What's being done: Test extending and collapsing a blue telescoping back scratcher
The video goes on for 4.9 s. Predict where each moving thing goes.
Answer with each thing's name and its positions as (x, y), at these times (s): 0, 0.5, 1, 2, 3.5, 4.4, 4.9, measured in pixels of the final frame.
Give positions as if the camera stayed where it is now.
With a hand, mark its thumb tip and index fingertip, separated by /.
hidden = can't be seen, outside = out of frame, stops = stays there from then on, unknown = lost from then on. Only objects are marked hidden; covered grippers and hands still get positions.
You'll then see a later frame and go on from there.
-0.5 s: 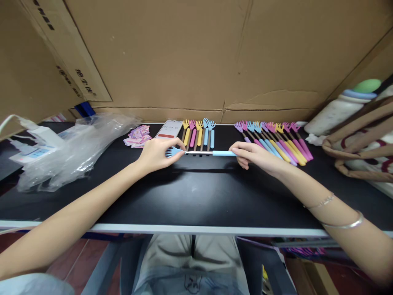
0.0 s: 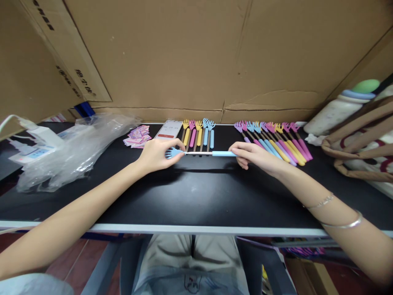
left hand: (181, 153)/(182, 151) (182, 153)/(182, 152) (182, 155)/(182, 153) (182, 155)/(181, 153) (184, 155)/(184, 153) (190, 158)/(188, 156) (191, 155)/(187, 154)
right hand: (229, 150)/(232, 155) (230, 150)/(232, 155) (230, 150)/(232, 155) (229, 151)/(229, 160) (228, 157)/(232, 159) (226, 157)/(222, 163) (227, 153)/(230, 156)

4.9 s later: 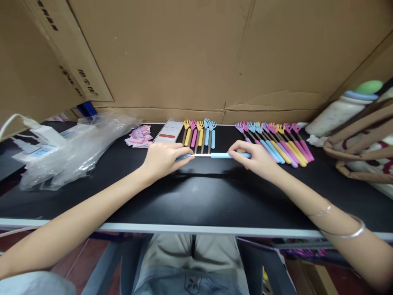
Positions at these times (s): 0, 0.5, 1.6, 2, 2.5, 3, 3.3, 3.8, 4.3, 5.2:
blue telescoping back scratcher: (210, 156) (208, 160) (208, 168) (208, 168) (207, 161) (206, 164) (206, 166) (208, 171) (209, 163) (208, 168)
left hand: (193, 155)/(188, 154) (192, 160)/(185, 160) (197, 167)/(186, 166) (198, 166)/(188, 165) (196, 161)/(193, 158) (195, 163)/(194, 160) (197, 165)/(195, 162) (199, 169)/(196, 164) (200, 163)/(196, 160) (199, 167)/(196, 162)
right hand: (229, 153)/(231, 156) (229, 163)/(231, 162) (225, 167)/(228, 178) (224, 165)/(228, 175) (226, 162)/(226, 161) (224, 165)/(221, 167) (223, 167)/(220, 171) (223, 171)/(226, 181) (224, 161)/(224, 166) (222, 168)/(221, 173)

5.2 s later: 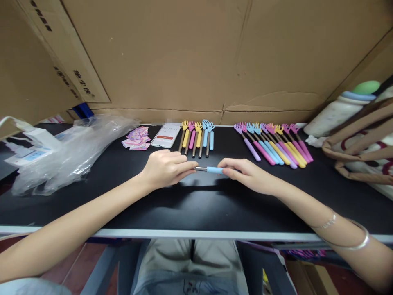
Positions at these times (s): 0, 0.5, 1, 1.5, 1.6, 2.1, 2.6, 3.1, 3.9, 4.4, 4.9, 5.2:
blue telescoping back scratcher: (206, 170) (206, 170) (206, 167) (208, 164) (208, 164) (209, 162) (210, 162) (211, 160) stops
left hand: (197, 170)/(194, 164) (198, 169)/(197, 163) (196, 167)/(196, 162) (186, 154)/(192, 155) (184, 151)/(188, 153) (181, 146)/(180, 153) (183, 149)/(181, 152) (182, 148)/(181, 150) (182, 147)/(183, 147) (187, 153)/(185, 154) stops
right hand: (220, 170)/(219, 175) (218, 170)/(220, 179) (220, 168)/(221, 174) (222, 165)/(222, 169) (222, 164)/(222, 169) (223, 163)/(223, 167) (224, 163)/(224, 166) (226, 161)/(225, 164) stops

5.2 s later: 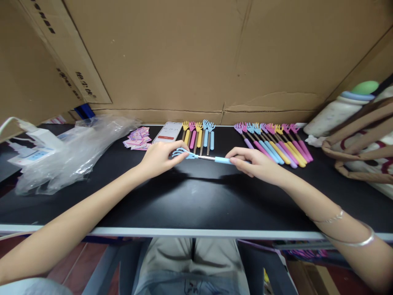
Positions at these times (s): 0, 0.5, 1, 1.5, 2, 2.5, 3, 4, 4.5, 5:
blue telescoping back scratcher: (214, 159) (213, 152) (207, 147) (204, 146) (204, 151) (206, 155) stops
left hand: (188, 153)/(185, 154) (186, 149)/(184, 151) (183, 141)/(180, 146) (181, 142)/(179, 142) (183, 145)/(182, 145) (184, 150)/(184, 151) (185, 149)/(185, 150) (188, 162)/(189, 155) stops
right hand: (228, 160)/(228, 164) (239, 144)/(234, 149) (242, 143)/(240, 144) (239, 144)/(237, 145) (234, 147)/(232, 151) (234, 150)/(233, 156) (232, 151)/(230, 156) (229, 158)/(227, 159) stops

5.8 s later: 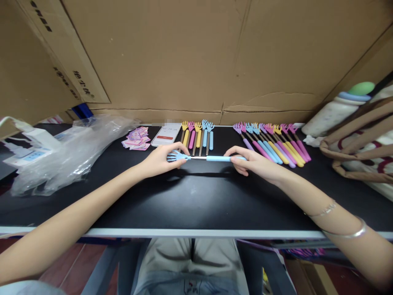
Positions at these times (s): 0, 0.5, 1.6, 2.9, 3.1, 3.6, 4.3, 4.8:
blue telescoping back scratcher: (206, 158) (206, 158) (205, 160) (206, 160) (207, 160) (208, 158) (210, 165) (208, 170)
left hand: (187, 161)/(186, 157) (186, 161)/(186, 157) (186, 162)/(187, 158) (188, 162)/(187, 158) (188, 162)/(187, 158) (189, 161)/(188, 156) (187, 168)/(186, 160) (186, 173)/(186, 167)
right hand: (228, 158)/(225, 159) (228, 158)/(226, 160) (226, 161)/(225, 164) (229, 160)/(226, 166) (229, 160)/(226, 167) (229, 157)/(231, 162) (229, 170)/(231, 168) (228, 176)/(230, 172)

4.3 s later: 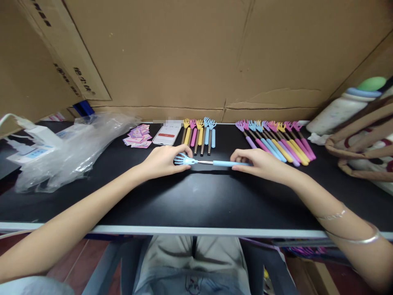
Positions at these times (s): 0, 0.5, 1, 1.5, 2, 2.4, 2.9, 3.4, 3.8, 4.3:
blue telescoping back scratcher: (212, 163) (210, 168) stops
left hand: (189, 166)/(188, 158) (188, 171)/(188, 165) stops
right hand: (231, 168)/(234, 166) (230, 174)/(232, 170) (232, 173)/(233, 168) stops

